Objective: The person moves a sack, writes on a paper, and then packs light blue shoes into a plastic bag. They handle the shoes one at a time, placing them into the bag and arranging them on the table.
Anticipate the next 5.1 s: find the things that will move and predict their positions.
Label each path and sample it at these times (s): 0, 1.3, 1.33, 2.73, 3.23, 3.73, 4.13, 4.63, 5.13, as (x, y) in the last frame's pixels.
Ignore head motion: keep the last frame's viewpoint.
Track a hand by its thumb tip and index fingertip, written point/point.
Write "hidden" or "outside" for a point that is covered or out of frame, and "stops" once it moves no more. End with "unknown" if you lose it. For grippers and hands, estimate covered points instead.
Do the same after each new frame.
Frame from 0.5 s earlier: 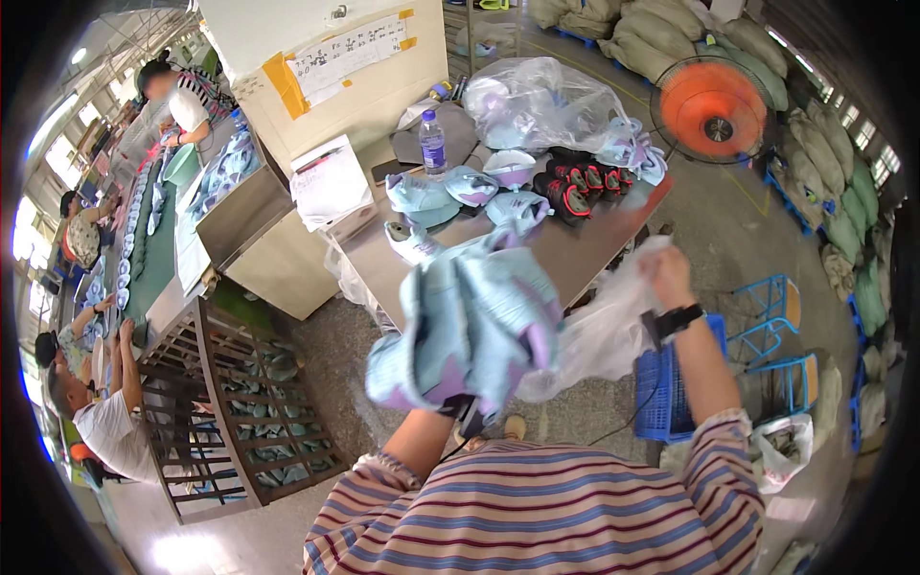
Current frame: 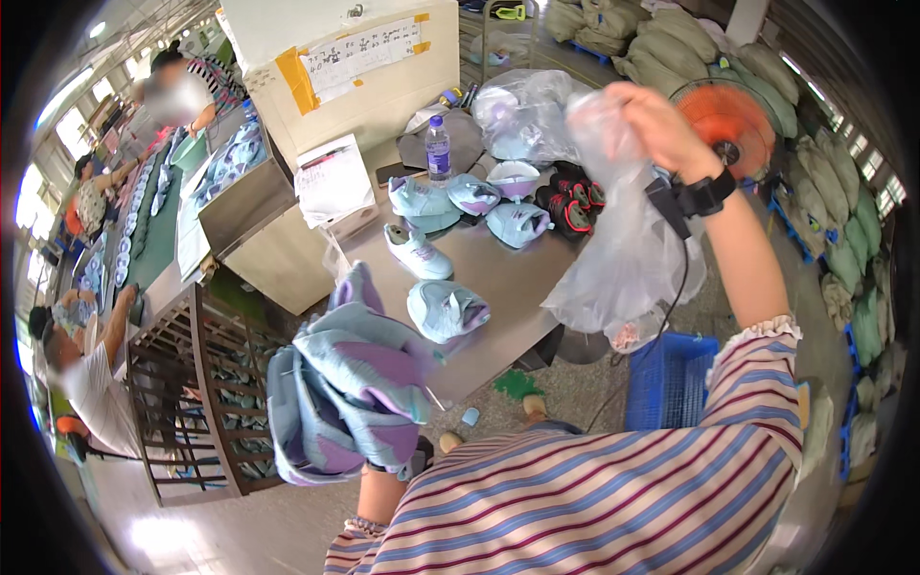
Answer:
bunch of light blue and purple shoe uppers: (349, 385) (519, 320) (522, 317) (538, 311) (526, 321) (529, 385) (521, 367) (533, 328) (544, 321)
translucent white plastic bag: (621, 244) (551, 230) (550, 236) (578, 262) (580, 254) (576, 298) (582, 283) (563, 278) (566, 283)
light blue and purple shoe: hidden hidden hidden (644, 241) (649, 259) (496, 253) (506, 264) stops
left hand: (391, 367)/(386, 348) (543, 286)/(527, 276) (546, 279)/(529, 270) (566, 277)/(552, 275) (553, 294)/(547, 295) (511, 386)/(516, 382) (513, 344)/(513, 343) (571, 265)/(555, 273) (558, 267)/(556, 278)
right hand: (618, 111)/(596, 101) (577, 250)/(574, 242) (582, 278)/(576, 268) (638, 193)/(627, 194) (642, 203)/(636, 236) (492, 222)/(488, 223) (546, 236)/(545, 244) (596, 292)/(597, 287) (566, 262)/(563, 256)

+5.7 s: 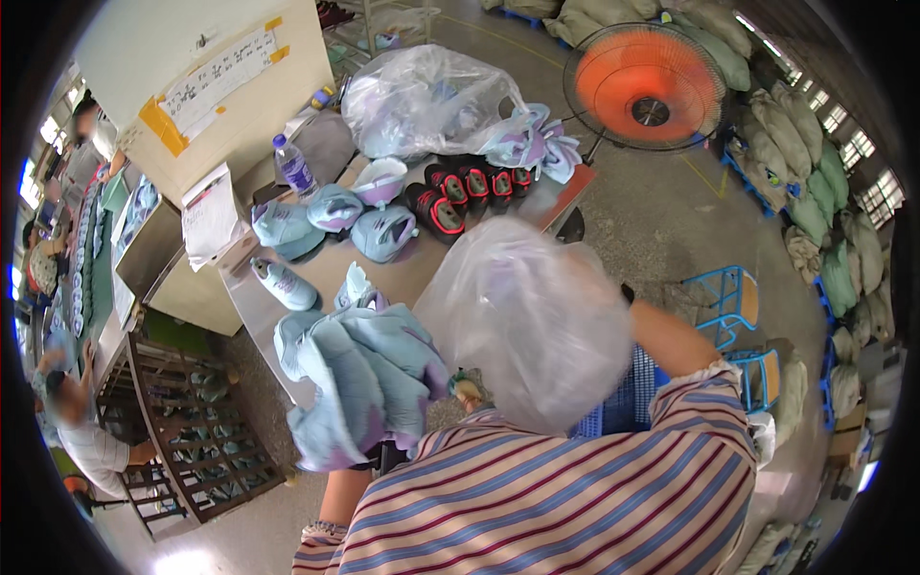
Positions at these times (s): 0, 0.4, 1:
translucent white plastic bag: (525, 319) (498, 319) (480, 329)
light blue and purple shoe: hidden (538, 306) (531, 324)
left hand: (408, 337)/(421, 365) (421, 346)/(431, 367) (389, 362)/(404, 379)

